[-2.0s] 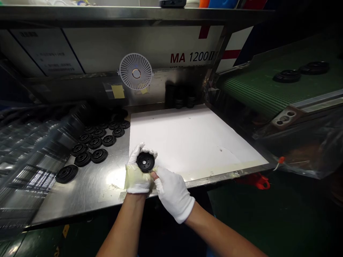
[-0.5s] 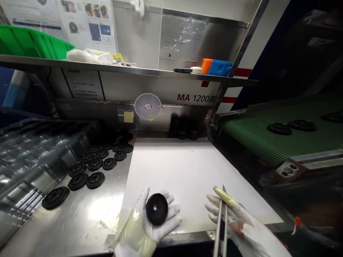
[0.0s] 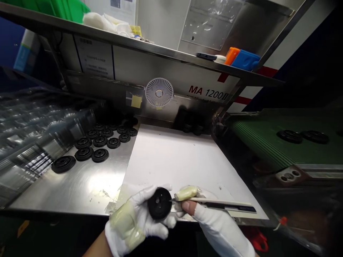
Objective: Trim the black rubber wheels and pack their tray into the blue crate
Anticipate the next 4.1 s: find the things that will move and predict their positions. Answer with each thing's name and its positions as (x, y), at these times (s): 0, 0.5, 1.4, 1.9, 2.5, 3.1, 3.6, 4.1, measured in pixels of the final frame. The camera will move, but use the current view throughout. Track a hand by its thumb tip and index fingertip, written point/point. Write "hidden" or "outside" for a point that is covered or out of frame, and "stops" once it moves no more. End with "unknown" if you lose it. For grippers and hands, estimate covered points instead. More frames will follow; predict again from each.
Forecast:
black rubber wheel: (160, 203) (157, 210) (158, 217) (156, 211) (154, 211) (155, 202) (156, 205) (159, 211)
slim utility knife: (214, 204) (201, 203) (197, 204) (196, 203) (200, 204) (208, 199) (199, 205) (200, 200)
left hand: (156, 184)/(173, 195) (157, 184)/(174, 212) (157, 188)/(173, 227) (156, 181)/(169, 212) (153, 181)/(170, 220) (163, 205)/(166, 192) (166, 207)/(170, 196) (173, 215)/(179, 207)
right hand: (185, 201)/(180, 199) (171, 200)/(175, 221) (170, 205)/(171, 227) (171, 199)/(171, 213) (169, 200)/(168, 210) (183, 193)/(184, 198) (175, 198)/(178, 214) (179, 198)/(182, 211)

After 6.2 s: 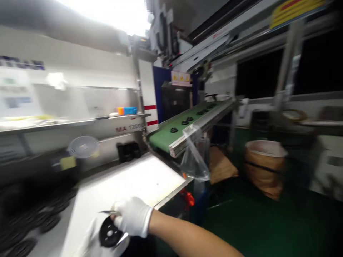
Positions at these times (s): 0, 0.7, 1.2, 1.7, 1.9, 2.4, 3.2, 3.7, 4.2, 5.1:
black rubber wheel: (110, 232) (83, 216) (87, 210) (86, 213) (87, 211) (84, 214) (87, 221) (85, 220) (84, 223) (91, 200)
slim utility knife: (114, 213) (102, 209) (98, 216) (100, 216) (97, 219) (95, 222) (102, 220) (99, 223) (98, 226) (102, 206)
left hand: (115, 209)/(122, 204) (86, 203)/(87, 201) (88, 200)/(85, 200) (88, 201)/(85, 201) (85, 203)/(83, 200) (83, 205)/(81, 204) (86, 213)/(92, 204) (84, 212)/(86, 204) (84, 213)/(87, 205) (89, 190)/(89, 190)
right hand: (113, 217)/(114, 217) (105, 207)/(107, 213) (100, 214)/(101, 220) (100, 215)/(101, 222) (97, 219)/(99, 225) (95, 223)/(97, 229) (101, 222)/(101, 224) (98, 223)/(99, 229) (98, 226)/(98, 231) (103, 205)/(103, 212)

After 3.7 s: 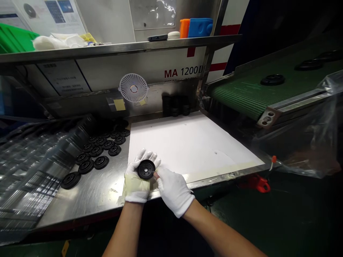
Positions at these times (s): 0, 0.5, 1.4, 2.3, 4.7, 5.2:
black rubber wheel: (146, 169) (145, 171) (149, 153) (150, 163) hidden hidden
black rubber wheel: (273, 80) (273, 80) (273, 80) (273, 80) (151, 172) (149, 164)
slim utility knife: (156, 173) (156, 174) (159, 159) (171, 168) (160, 156) (155, 168)
left hand: (142, 159)/(144, 152) (142, 159)/(144, 152) (145, 139)/(146, 139) (142, 152)/(142, 147) (149, 158)/(152, 156) (145, 157)/(145, 150)
right hand: (156, 173)/(157, 177) (157, 176)/(156, 179) (160, 158)/(159, 164) (162, 170)/(160, 166) (159, 159)/(158, 154) (156, 170)/(154, 175)

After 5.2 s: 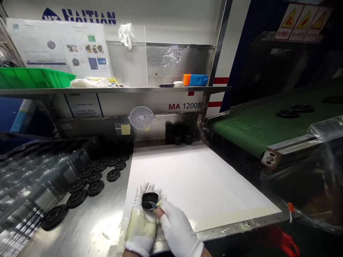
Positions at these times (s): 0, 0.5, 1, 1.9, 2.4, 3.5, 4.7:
slim utility knife: (158, 208) (154, 209) (161, 200) (163, 203) (163, 205) (164, 207) (163, 213)
left hand: (147, 192)/(147, 183) (144, 188)/(143, 183) (146, 183)/(149, 179) (150, 183)/(148, 177) (149, 187)/(151, 177) (150, 188)/(151, 179) (150, 187)/(149, 184)
right hand: (159, 211)/(156, 217) (158, 210)/(155, 214) (162, 200)/(162, 207) (164, 203)/(164, 210) (164, 207)/(163, 212) (167, 210)/(164, 214) (165, 215)/(162, 219)

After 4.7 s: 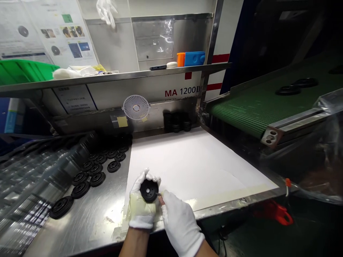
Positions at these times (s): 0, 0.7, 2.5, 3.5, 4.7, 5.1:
black rubber wheel: (149, 190) (147, 189) (143, 208) (160, 223) stops
slim utility knife: (161, 197) (177, 200) hidden (200, 212) stops
left hand: (146, 175)/(146, 171) (141, 177)/(144, 168) (134, 189)/(149, 188) (154, 198)/(171, 215) (156, 199)/(176, 224) (154, 199)/(174, 222)
right hand: (164, 198)/(161, 202) (169, 197)/(174, 209) unknown

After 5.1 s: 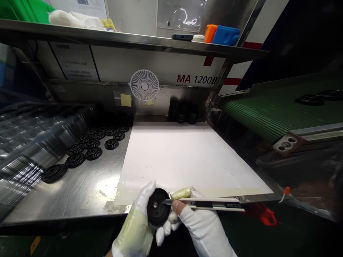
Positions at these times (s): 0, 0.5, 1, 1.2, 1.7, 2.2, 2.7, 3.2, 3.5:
black rubber wheel: (159, 207) (159, 206) (158, 206) (159, 205) (156, 203) (154, 204) (155, 205) (160, 217) (160, 218)
slim utility knife: (204, 204) (203, 204) (201, 201) (202, 202) (201, 198) (195, 205) (196, 210) (197, 201) (196, 203)
left hand: (153, 183)/(172, 208) (152, 182)/(172, 208) (154, 181)/(172, 204) (155, 181)/(171, 203) (149, 183)/(171, 194) (161, 201)/(157, 192) (162, 201)/(158, 194) (166, 211)/(168, 202) (168, 215)/(170, 206)
right hand: (173, 197)/(174, 206) (175, 195)/(173, 213) (173, 197)/(171, 216) (174, 195)/(172, 211) (180, 194)/(178, 207) (170, 197)/(169, 199) (171, 201)/(169, 204) (181, 200)/(183, 220) (179, 201)/(180, 216)

